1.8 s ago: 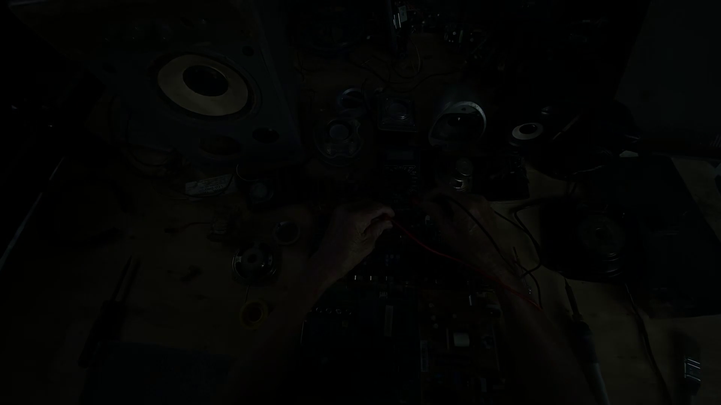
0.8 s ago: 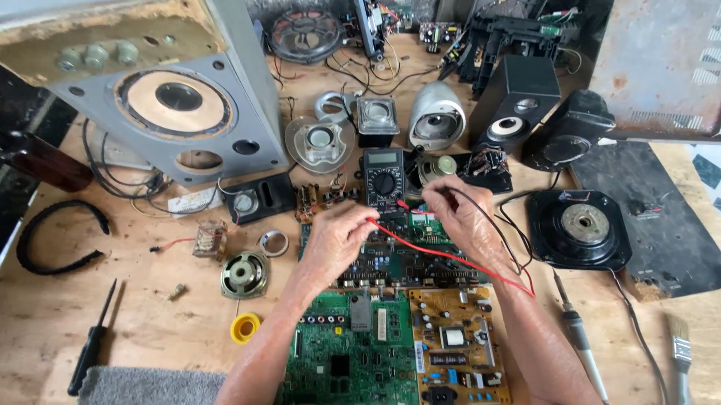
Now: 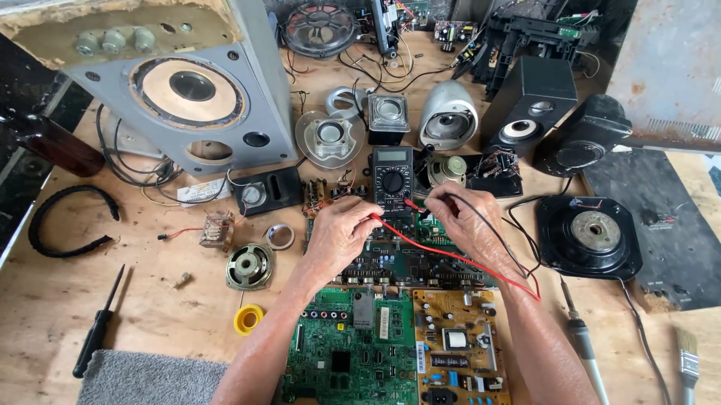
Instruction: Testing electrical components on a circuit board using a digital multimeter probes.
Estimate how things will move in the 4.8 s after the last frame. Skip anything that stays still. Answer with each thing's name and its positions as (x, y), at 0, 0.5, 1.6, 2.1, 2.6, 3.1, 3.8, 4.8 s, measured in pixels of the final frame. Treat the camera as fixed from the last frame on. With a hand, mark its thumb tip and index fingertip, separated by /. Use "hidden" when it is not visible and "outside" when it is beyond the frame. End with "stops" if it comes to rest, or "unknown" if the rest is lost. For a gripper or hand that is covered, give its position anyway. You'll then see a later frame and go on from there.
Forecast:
red multimeter probe: (375, 217) (379, 223) (379, 222) (383, 228) (385, 229) stops
black multimeter probe: (439, 197) (435, 203) (436, 203) (430, 205) (427, 208) (433, 206) (421, 212) (412, 216)
left hand: (380, 217)/(382, 217) (381, 223)/(385, 221) (383, 223)/(385, 223) (385, 228)/(388, 229) (387, 229)/(389, 229) (391, 234)/(393, 236) stops
right hand: (428, 199)/(430, 201) (422, 207)/(425, 209) (423, 208)/(423, 212) (416, 209)/(418, 211) (414, 211)/(415, 212) (414, 212)/(415, 214) (408, 218)/(408, 224) (398, 218)/(396, 219)

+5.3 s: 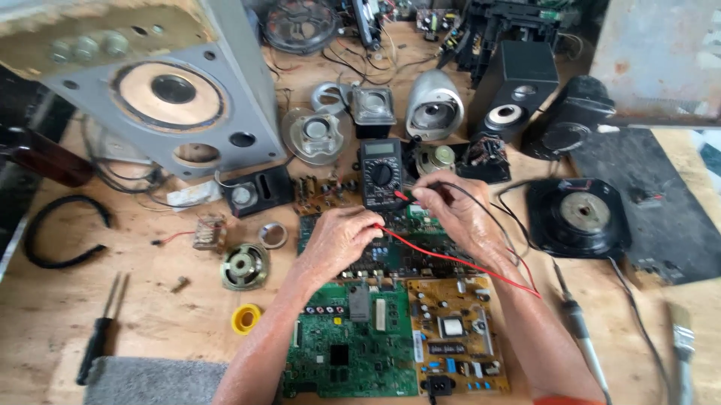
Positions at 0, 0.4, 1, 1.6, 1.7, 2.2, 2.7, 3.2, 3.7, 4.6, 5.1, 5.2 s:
red multimeter probe: (377, 227) (378, 227) (380, 228) (393, 232) (393, 231) (401, 237) (401, 239) (405, 241) (410, 247) (414, 250) (411, 247) (397, 216)
black multimeter probe: (431, 186) (432, 189) (436, 186) (430, 200) (430, 200) (433, 194) (430, 196) (443, 192) (450, 212) (471, 231) (466, 229) (460, 212)
left hand: (381, 227)/(384, 227) (380, 230)/(384, 229) (381, 231)/(384, 229) (396, 233)/(401, 229) (397, 232)/(402, 228) (404, 237)/(411, 231) (405, 238)/(411, 231) (408, 241)/(414, 235) (411, 245)/(420, 240) (412, 247)/(421, 243) (408, 244)/(418, 236) (392, 230)/(400, 219)
right hand: (417, 192)/(417, 193) (416, 194)/(417, 195) (424, 191)/(425, 191) (419, 207)/(419, 207) (419, 204)/(419, 208) (419, 199)/(420, 196) (416, 199)/(418, 198) (425, 197)/(428, 197) (438, 212)/(437, 212) (458, 228)/(456, 223) (451, 225)/(450, 221) (452, 214)/(449, 212)

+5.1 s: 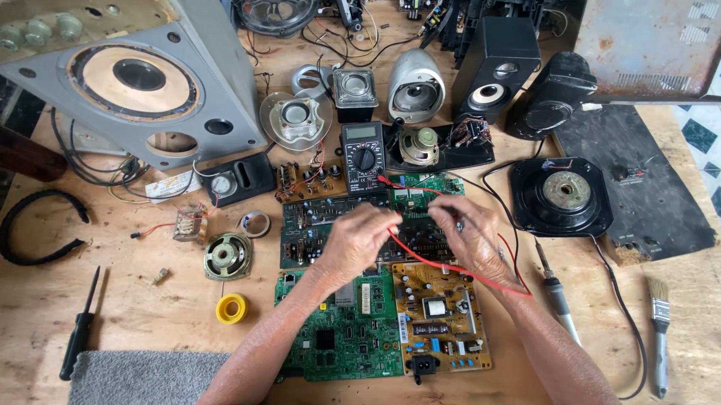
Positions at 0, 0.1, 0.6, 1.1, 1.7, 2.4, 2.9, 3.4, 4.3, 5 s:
red multimeter probe: (393, 230) (377, 199) (288, 178) (281, 189) (281, 193) (271, 191) (272, 190) (276, 194) (279, 190) (274, 188)
black multimeter probe: (446, 209) (440, 193) (369, 163) (348, 176) (321, 180) (318, 180) (313, 175) (339, 163) (328, 153) (329, 156)
left hand: (390, 227)/(399, 219) (373, 213)/(380, 202) (295, 180)/(296, 170) (283, 187)/(285, 182) (279, 191)/(281, 185) (270, 190)/(273, 184) (269, 192)/(272, 185) (273, 194)/(276, 189) (274, 193)/(276, 188) (267, 194)/(268, 187)
right hand: (431, 206)/(430, 202) (432, 195)/(429, 193) (388, 165)/(382, 158) (346, 178)/(339, 175) (316, 183)/(309, 180) (311, 184)/(304, 180) (309, 177)/(300, 174) (336, 163)/(330, 163) (331, 152)/(325, 150) (328, 157)/(324, 157)

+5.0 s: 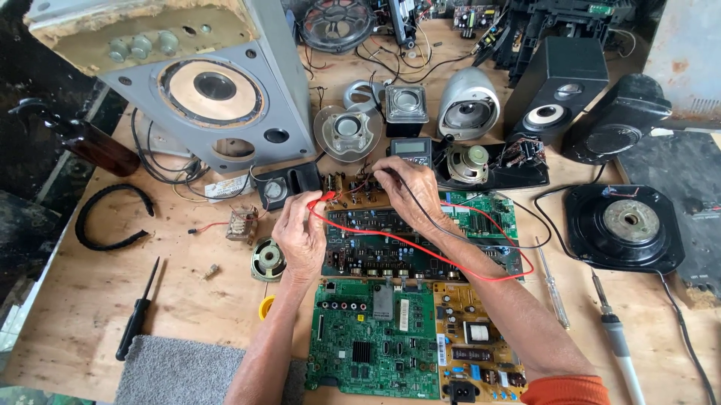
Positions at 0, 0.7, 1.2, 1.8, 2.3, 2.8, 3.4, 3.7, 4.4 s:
red multimeter probe: (327, 197) (311, 210) (311, 211) (313, 211) (314, 211) (316, 208) (317, 207) (308, 204) (315, 206)
black multimeter probe: (380, 170) (354, 198) (355, 191) (347, 210) (343, 215) (348, 184) (393, 162) (367, 181) (345, 182)
left hand: (320, 203)/(322, 196) (308, 213)/(312, 207) (310, 214)/(311, 208) (311, 216)/(312, 210) (313, 217)/(313, 210) (311, 217)/(313, 211) (313, 217)/(314, 211) (303, 217)/(304, 211) (312, 214)/(314, 207)
right hand: (379, 171)/(375, 170) (354, 196)/(348, 197) (350, 193)/(346, 191) (340, 217)/(334, 208) (341, 228)/(340, 220) (342, 184)/(344, 189) (411, 152)/(399, 152) (371, 177)/(362, 178) (340, 182)/(337, 185)

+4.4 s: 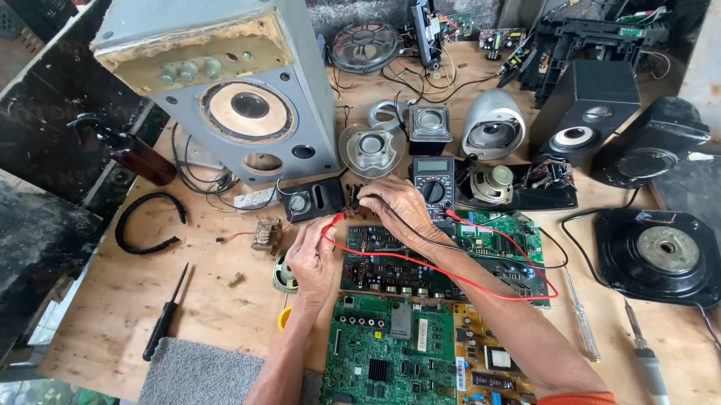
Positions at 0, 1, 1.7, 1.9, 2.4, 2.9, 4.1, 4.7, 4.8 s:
red multimeter probe: (336, 219) (338, 220) (336, 221) (340, 221) (346, 220) (339, 217) (365, 236) (357, 235) (353, 232)
black multimeter probe: (366, 197) (371, 199) (367, 202) (376, 193) (383, 188) (384, 187) hidden hidden hidden
left hand: (332, 227)/(335, 220) (338, 232)/(342, 224) (338, 229)/(339, 219) (339, 231)/(342, 222) (343, 233)/(344, 226) (336, 229)/(339, 221) (370, 267)/(363, 255) (364, 263)/(358, 253) (356, 260)/(349, 250)
right hand: (361, 197)/(358, 200) (363, 199)/(360, 199) (360, 201)/(359, 200) (368, 191)/(364, 193) (373, 186)/(371, 186) (373, 188)/(371, 188) (547, 285)/(608, 347) (567, 389)/(538, 371) (554, 309)/(529, 300)

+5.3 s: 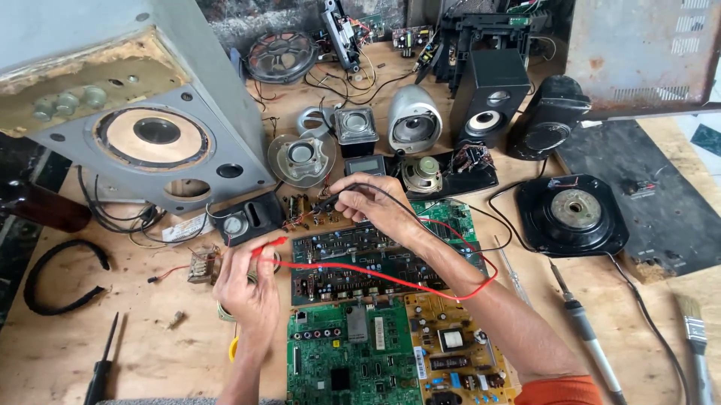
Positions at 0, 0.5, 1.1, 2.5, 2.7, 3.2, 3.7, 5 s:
red multimeter probe: (272, 245) (278, 232) (282, 226) stops
black multimeter probe: (336, 195) (314, 201) hidden (312, 201) (310, 201) (307, 200) (310, 193) (315, 208)
left hand: (266, 248)/(266, 239) (277, 230)/(276, 226) stops
right hand: (339, 195)/(331, 191) (310, 201)/(302, 197) (388, 210)/(372, 228) (305, 200)/(316, 209) (298, 199)/(319, 209) (292, 204)/(302, 206) (301, 195)/(299, 197) (301, 213)/(307, 214)

